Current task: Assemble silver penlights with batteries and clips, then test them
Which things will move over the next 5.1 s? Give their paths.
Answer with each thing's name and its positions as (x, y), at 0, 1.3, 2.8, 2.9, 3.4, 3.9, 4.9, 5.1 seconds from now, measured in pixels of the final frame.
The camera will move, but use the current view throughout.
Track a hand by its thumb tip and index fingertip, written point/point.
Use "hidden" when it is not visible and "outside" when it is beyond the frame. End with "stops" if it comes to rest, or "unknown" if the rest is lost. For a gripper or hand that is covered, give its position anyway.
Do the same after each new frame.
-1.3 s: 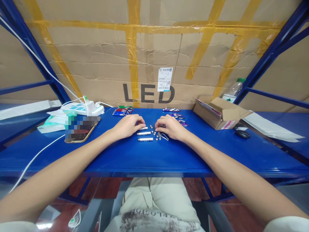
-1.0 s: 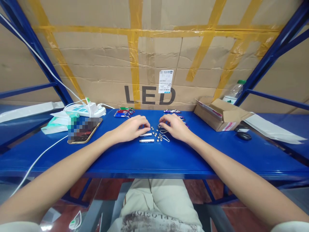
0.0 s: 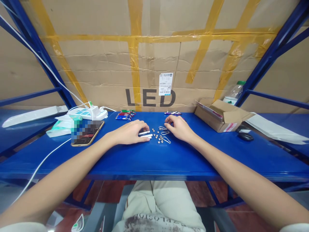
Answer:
left hand: (150, 139)/(149, 132) (150, 136)/(150, 136) (151, 143)/(146, 142) (151, 142)/(146, 141) (153, 133)/(152, 131) stops
right hand: (166, 123)/(165, 124) (164, 124)/(165, 124) (162, 131)/(163, 134) (162, 130)/(163, 134) (162, 130)/(161, 131) (161, 143)/(157, 139) (161, 142)/(159, 137) (162, 140)/(158, 138)

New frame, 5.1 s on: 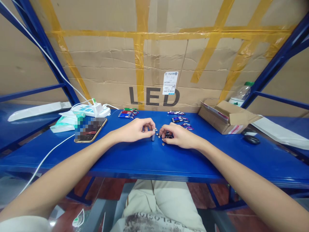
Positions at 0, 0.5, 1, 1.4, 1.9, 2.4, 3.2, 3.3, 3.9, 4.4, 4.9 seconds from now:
silver penlight body: (153, 135) (153, 135) (153, 136) (153, 136) (153, 136) (153, 136) (153, 137) (153, 137) (158, 139) stops
left hand: (155, 134)/(154, 131) (155, 133)/(154, 131) (155, 133)/(154, 131) (156, 135)/(155, 132) (156, 136)/(154, 132) (155, 136)/(154, 132) (156, 137)/(156, 133) (156, 138)/(157, 135) (162, 141)/(160, 137) stops
right hand: (165, 140)/(161, 137) (166, 141)/(160, 136) (168, 141)/(162, 136) (167, 140)/(164, 137) (166, 143)/(164, 138) (168, 142)/(165, 138) (169, 139)/(164, 134) (168, 136)/(164, 130) (164, 135)/(164, 122) (163, 135)/(160, 121) (162, 136)/(159, 120)

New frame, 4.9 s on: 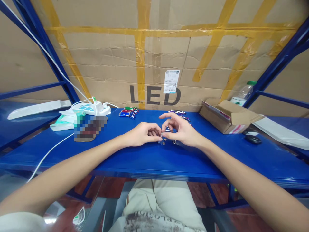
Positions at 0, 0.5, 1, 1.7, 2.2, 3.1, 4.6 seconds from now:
silver penlight body: (160, 139) (159, 135) (159, 135) (159, 135) (159, 133) (156, 128) (159, 132)
button cell battery: hidden (165, 139) (165, 138) (161, 133) hidden hidden hidden
button cell battery: (164, 144) (164, 144) (164, 144) (164, 144) (164, 144) (164, 143) (161, 130)
left hand: (163, 140)/(161, 136) (160, 136)/(160, 134) (160, 139)/(159, 135) (160, 138)/(159, 135) (159, 135)/(159, 132) (157, 130)/(157, 127) (159, 133)/(159, 131)
right hand: (163, 135)/(160, 119) (169, 138)/(162, 131) (167, 140)/(162, 133) (163, 133)/(161, 121) (165, 128)/(163, 119) (165, 146)/(162, 138) (162, 130)/(161, 124)

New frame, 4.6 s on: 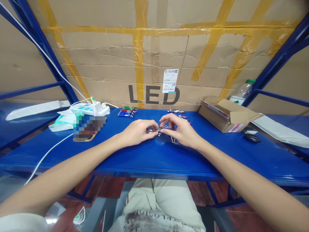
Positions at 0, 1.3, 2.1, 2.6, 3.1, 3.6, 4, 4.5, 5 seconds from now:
left hand: (158, 133)/(158, 131) (161, 134)/(160, 133) (161, 137)/(159, 136) (159, 137)/(160, 133) (158, 138)/(159, 134) (159, 137)/(160, 136) (160, 136)/(163, 135) (160, 136)/(162, 135) (160, 133)/(162, 133)
right hand: (161, 130)/(160, 123) (162, 130)/(161, 131) (161, 130)/(162, 131) (168, 127)/(168, 129) (175, 135)/(172, 135) (173, 132)/(170, 134) (172, 134)/(168, 135) (169, 131)/(168, 133) (163, 128)/(164, 129)

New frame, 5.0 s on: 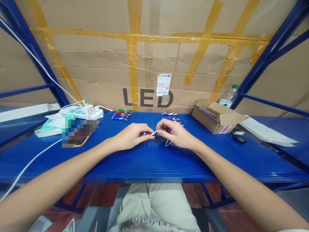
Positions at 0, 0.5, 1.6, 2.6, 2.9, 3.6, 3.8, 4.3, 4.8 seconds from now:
silver penlight body: (152, 134) (151, 133) (151, 130) (151, 133) (152, 133) (151, 132) (151, 133) (152, 133) (146, 127)
silver end cap with ring: (156, 132) (155, 133) (154, 129) (154, 133) (154, 133) (153, 132) (153, 133) (154, 133) (151, 124)
left hand: (154, 137)/(156, 136) (153, 135)/(154, 135) (152, 132)/(151, 131) (153, 133)/(149, 133) (151, 131)/(148, 133) (152, 133)/(149, 132) (152, 133)/(149, 133) (152, 133)/(149, 133) (150, 127)/(150, 126)
right hand: (157, 131)/(158, 132) (156, 131)/(158, 133) (155, 129)/(157, 129) (152, 133)/(157, 133) (153, 133)/(157, 132) (154, 131)/(156, 135) (153, 133)/(157, 136) (153, 133)/(158, 137) (161, 142)/(165, 142)

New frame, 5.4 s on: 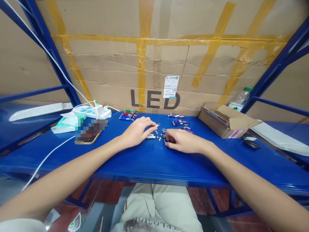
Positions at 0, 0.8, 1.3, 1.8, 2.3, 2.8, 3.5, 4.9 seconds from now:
metal carabiner clip: (166, 140) (161, 142) (163, 138) (161, 133) (161, 129) (163, 127) stops
right hand: (166, 144)/(169, 142) (165, 144)/(165, 145) (165, 141)/(167, 142) (163, 135)/(164, 136) (162, 130)/(164, 131) (162, 129)/(162, 125) (162, 132)/(158, 129) (163, 129)/(160, 130)

